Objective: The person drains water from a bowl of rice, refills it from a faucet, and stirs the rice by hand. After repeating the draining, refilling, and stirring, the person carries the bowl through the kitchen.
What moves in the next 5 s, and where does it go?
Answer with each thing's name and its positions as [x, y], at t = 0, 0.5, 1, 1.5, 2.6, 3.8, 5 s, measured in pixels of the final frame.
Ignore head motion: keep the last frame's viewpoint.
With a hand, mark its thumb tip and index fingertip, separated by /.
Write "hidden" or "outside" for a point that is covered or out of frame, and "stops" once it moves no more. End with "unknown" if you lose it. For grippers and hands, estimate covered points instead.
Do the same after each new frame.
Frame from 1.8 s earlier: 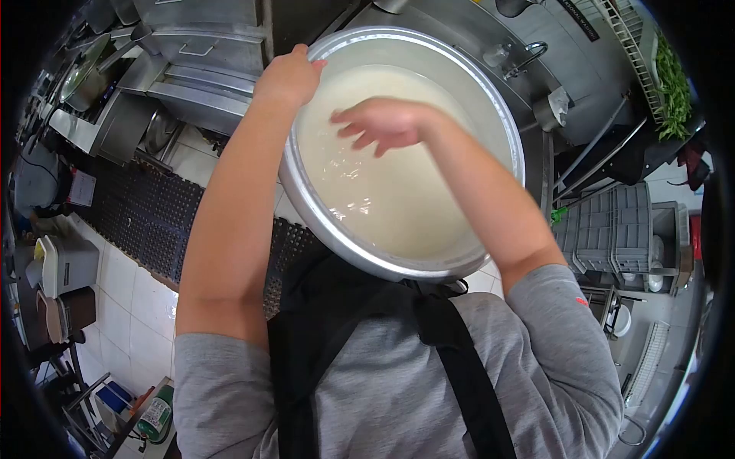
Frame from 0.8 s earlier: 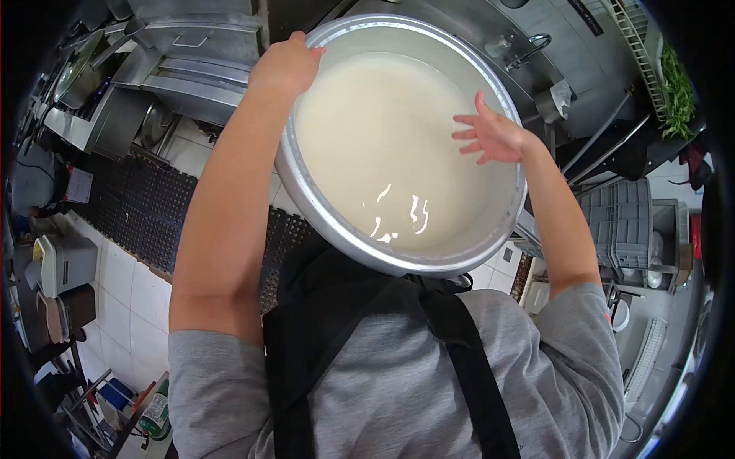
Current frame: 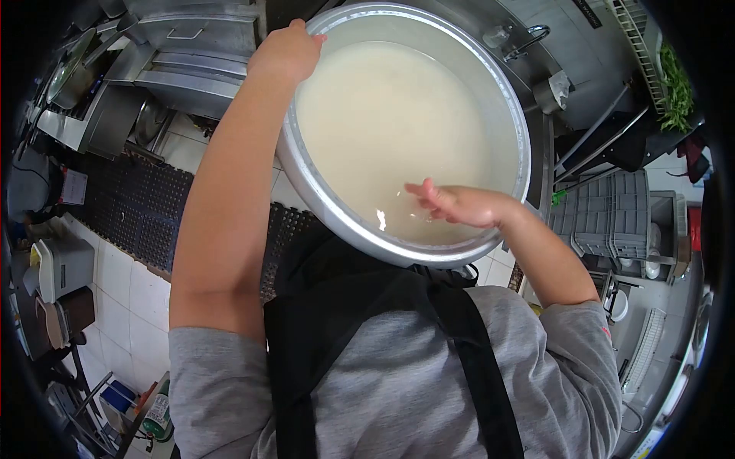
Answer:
large metal rice bowl: [403, 135] [403, 137] [405, 136] [407, 135] [416, 128] [400, 116] [400, 116]
left hand: [317, 32]/[295, 29] [317, 32]/[295, 30] [319, 32]/[295, 29] [318, 32]/[294, 28] [327, 37]/[325, 5] [555, 43]/[549, 35] [366, 99]/[371, 79]
right hand: [428, 170]/[414, 184] [409, 89]/[404, 115] [395, 94]/[402, 119] [382, 130]/[388, 130] [475, 100]/[470, 101] [553, 53]/[538, 36] [450, 113]/[444, 93]

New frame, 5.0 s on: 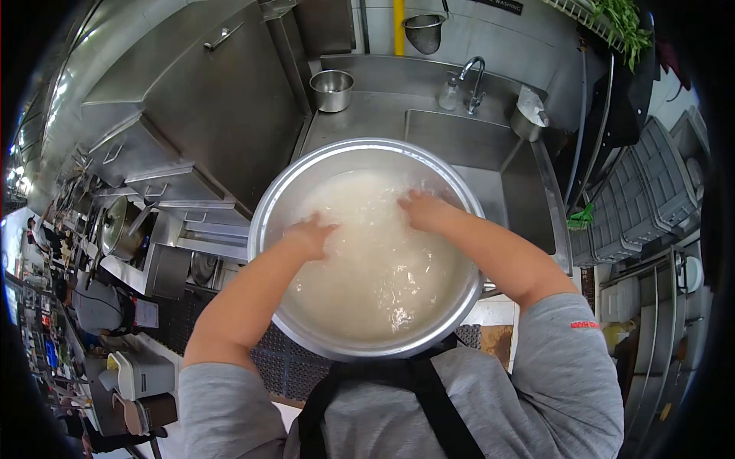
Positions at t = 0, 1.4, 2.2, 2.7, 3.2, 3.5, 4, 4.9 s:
large metal rice bowl: [366, 249] [366, 249] [361, 255] [362, 256] [362, 254] [366, 255] [365, 268] [362, 270]
left hand: [328, 250]/[329, 229] [349, 214]/[348, 191] [274, 226]/[255, 197] [269, 225]/[250, 204] [269, 223]/[250, 206] [266, 238]/[250, 231] [264, 251]/[246, 244] [264, 252]/[247, 248]
right hand: [410, 223]/[401, 204] [387, 177]/[387, 161] [417, 287]/[407, 271] [322, 239]/[362, 239] [325, 240]/[345, 219] [405, 151]/[420, 137] [367, 212]/[393, 211] [293, 302]/[306, 281]

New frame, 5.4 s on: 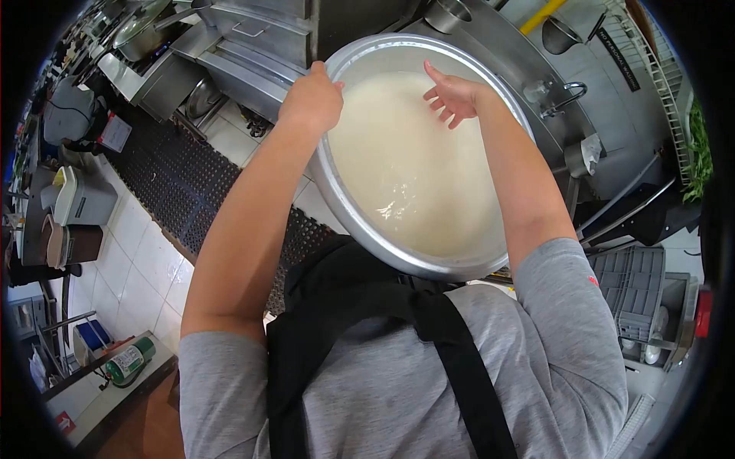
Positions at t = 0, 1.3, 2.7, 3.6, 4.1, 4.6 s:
large metal rice bowl: [423, 157] [421, 159] [425, 155] [425, 172] [429, 173] [345, 229]
left hand: [337, 82]/[315, 71] [337, 83]/[315, 74] [337, 82]/[314, 69] [363, 199]/[353, 192] [348, 236]/[340, 215] [225, 318]/[224, 289]
right hand: [423, 59]/[429, 94] [501, 119]/[489, 153] [477, 60]/[493, 56] [471, 70]/[483, 69] [484, 94]/[499, 97] [431, 144]/[453, 155]

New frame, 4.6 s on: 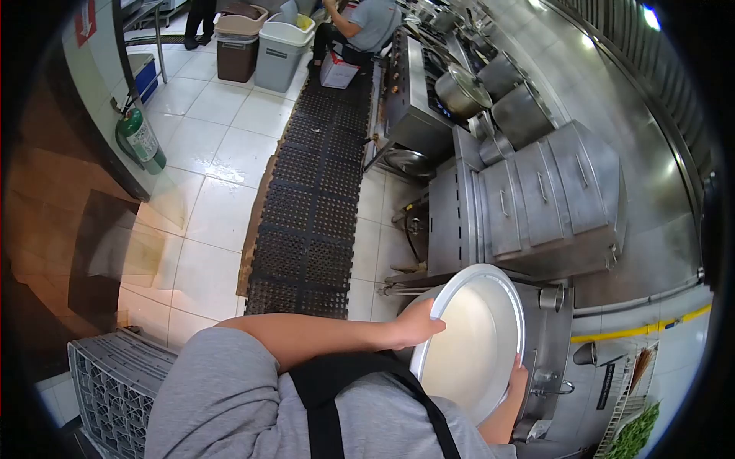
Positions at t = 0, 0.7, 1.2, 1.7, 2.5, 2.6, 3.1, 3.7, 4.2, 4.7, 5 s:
large metal rice bowl: [469, 347] [351, 146] [289, 68] [231, 11] outside outside outside outside outside outside outside
left hand: [442, 323]/[447, 310] [283, 126]/[281, 123] unknown
right hand: [519, 350]/[511, 363] [415, 119]/[428, 135] [310, 19]/[324, 27] outside outside outside outside outside outside outside outside

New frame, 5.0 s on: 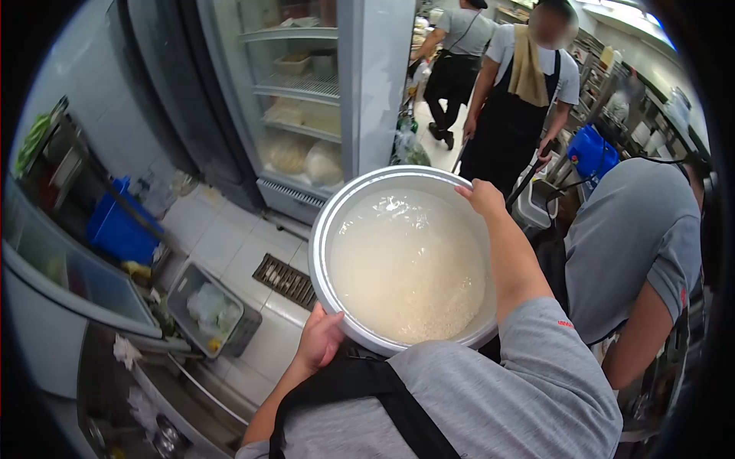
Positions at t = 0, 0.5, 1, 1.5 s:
large metal rice bowl: [407, 262] [456, 206] [476, 205] [474, 210]
left hand: [340, 311]/[341, 286] [403, 212]/[405, 200] [425, 196]/[430, 187] [420, 195]/[426, 187]
right hand: [456, 185]/[474, 190] [507, 169]/[520, 177] [532, 190]/[548, 186] [532, 189]/[547, 200]

